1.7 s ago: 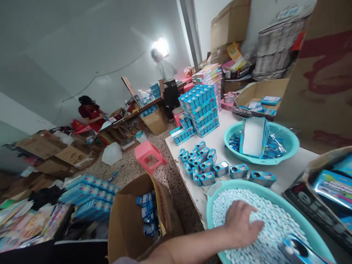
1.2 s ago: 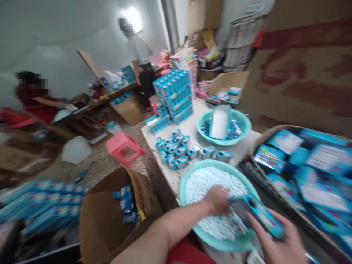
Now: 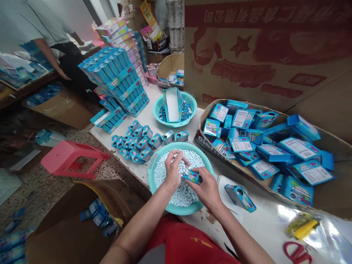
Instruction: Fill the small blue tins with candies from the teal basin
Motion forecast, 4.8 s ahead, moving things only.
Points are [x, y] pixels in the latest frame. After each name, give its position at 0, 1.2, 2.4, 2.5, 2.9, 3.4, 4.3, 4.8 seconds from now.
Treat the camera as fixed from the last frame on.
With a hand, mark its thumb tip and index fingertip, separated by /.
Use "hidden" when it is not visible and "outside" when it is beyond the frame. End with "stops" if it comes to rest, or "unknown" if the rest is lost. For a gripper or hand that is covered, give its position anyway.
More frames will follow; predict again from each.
small blue tin: [193, 177] [194, 177] [287, 239] [283, 237] [286, 241] stops
small blue tin: [240, 197] [240, 197] [240, 197] [240, 197] [240, 197] [240, 197] [232, 190] [239, 195]
left hand: [182, 151]/[181, 154] [183, 150]/[186, 159] [196, 168]/[192, 170] [198, 168]/[194, 169] [195, 174]/[196, 174] [196, 167]/[200, 169] [190, 166]/[191, 167] [190, 165]/[190, 167]
right hand: [187, 177]/[190, 171] [190, 179]/[193, 172] [294, 241]/[304, 244] [290, 239]/[300, 242] [258, 218]/[282, 217] unknown

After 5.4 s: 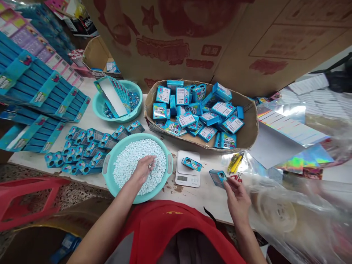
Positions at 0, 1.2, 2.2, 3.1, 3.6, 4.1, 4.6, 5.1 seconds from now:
small blue tin: [219, 177] [220, 183] [220, 183] [222, 183] [220, 185] stops
small blue tin: [191, 164] [171, 164] [190, 161] [194, 162] stops
left hand: [156, 157]/[156, 157] [156, 147]/[164, 153] [161, 148]/[162, 154] [165, 151]/[165, 155] [190, 160]/[189, 161] [194, 162]/[195, 158] [184, 153]/[181, 153] [187, 166]/[190, 162]
right hand: [225, 182]/[228, 179] [172, 166]/[170, 161] [190, 166]/[195, 159] [221, 183]/[227, 182] [219, 186]/[224, 183] stops

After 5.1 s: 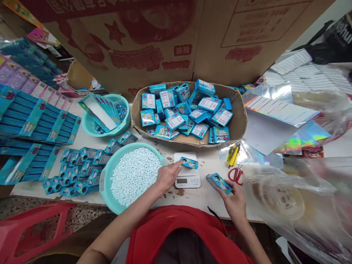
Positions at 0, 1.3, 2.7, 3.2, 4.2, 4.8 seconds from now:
small blue tin: [219, 183] [188, 165] [189, 165] [189, 166] [188, 166] [76, 213]
left hand: [181, 169]/[184, 164] [89, 190]/[91, 193] [139, 162]/[141, 165] [150, 178]/[150, 179] [155, 166]/[157, 164] [77, 217]/[70, 216]
right hand: [217, 185]/[223, 180] [203, 171]/[205, 167] [186, 168]/[193, 162] [208, 169]/[209, 168] [190, 173]/[196, 163] [109, 210]/[103, 198]

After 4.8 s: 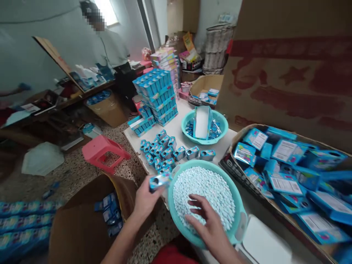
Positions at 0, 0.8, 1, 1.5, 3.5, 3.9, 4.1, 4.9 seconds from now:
small blue tin: hidden hidden hidden hidden hidden [277, 180] [269, 177] outside
cluster of small blue tins: [158, 152] [155, 151] [157, 149] [158, 140] [162, 137] stops
small blue tin: [207, 155] [207, 155] [207, 155] [207, 155] [184, 133] stops
small blue tin: [193, 153] [193, 153] [193, 153] [193, 153] [188, 136] hidden hidden hidden
right hand: [191, 211]/[191, 195] [166, 162]/[158, 156] [165, 157]/[157, 150] [166, 149]/[159, 141] [193, 142]/[195, 138] [268, 188]/[277, 170] [269, 183]/[274, 173] outside/[286, 232]

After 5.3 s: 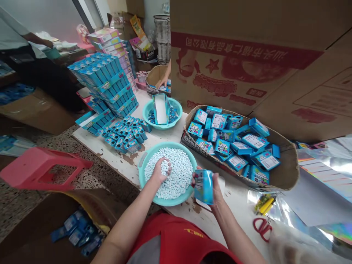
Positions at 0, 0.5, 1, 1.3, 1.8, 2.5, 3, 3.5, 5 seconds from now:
small blue tin: [203, 186] [180, 174] [181, 172] [181, 173] [180, 172] [192, 176] [193, 171] [180, 171] [183, 171]
left hand: [166, 157]/[167, 161] [171, 150]/[172, 155] [174, 150]/[173, 154] [174, 150]/[173, 154] [173, 150]/[175, 153] [171, 155]/[172, 158] [178, 165]/[176, 165] [169, 149]/[169, 154] [180, 149]/[177, 155]
right hand: [212, 171]/[198, 170] [175, 175]/[178, 169] [175, 174]/[178, 167] [175, 174]/[179, 167] [175, 174]/[179, 167] [184, 177]/[189, 170] [188, 173]/[192, 168] [176, 173]/[179, 165] [179, 173]/[179, 167]

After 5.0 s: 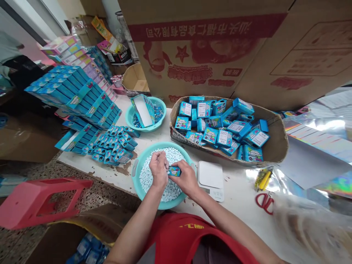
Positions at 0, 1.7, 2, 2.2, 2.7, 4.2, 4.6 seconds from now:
small blue tin: [174, 171] [214, 174] stops
small blue tin: hidden hidden hidden [198, 127] [183, 165] [171, 171] [168, 171]
left hand: [165, 151]/[164, 157] [170, 166]/[170, 167] [170, 166]/[171, 167] [168, 166]/[167, 166] [154, 159]/[157, 160] unknown
right hand: [172, 175]/[170, 168] [191, 137]/[195, 137] unknown

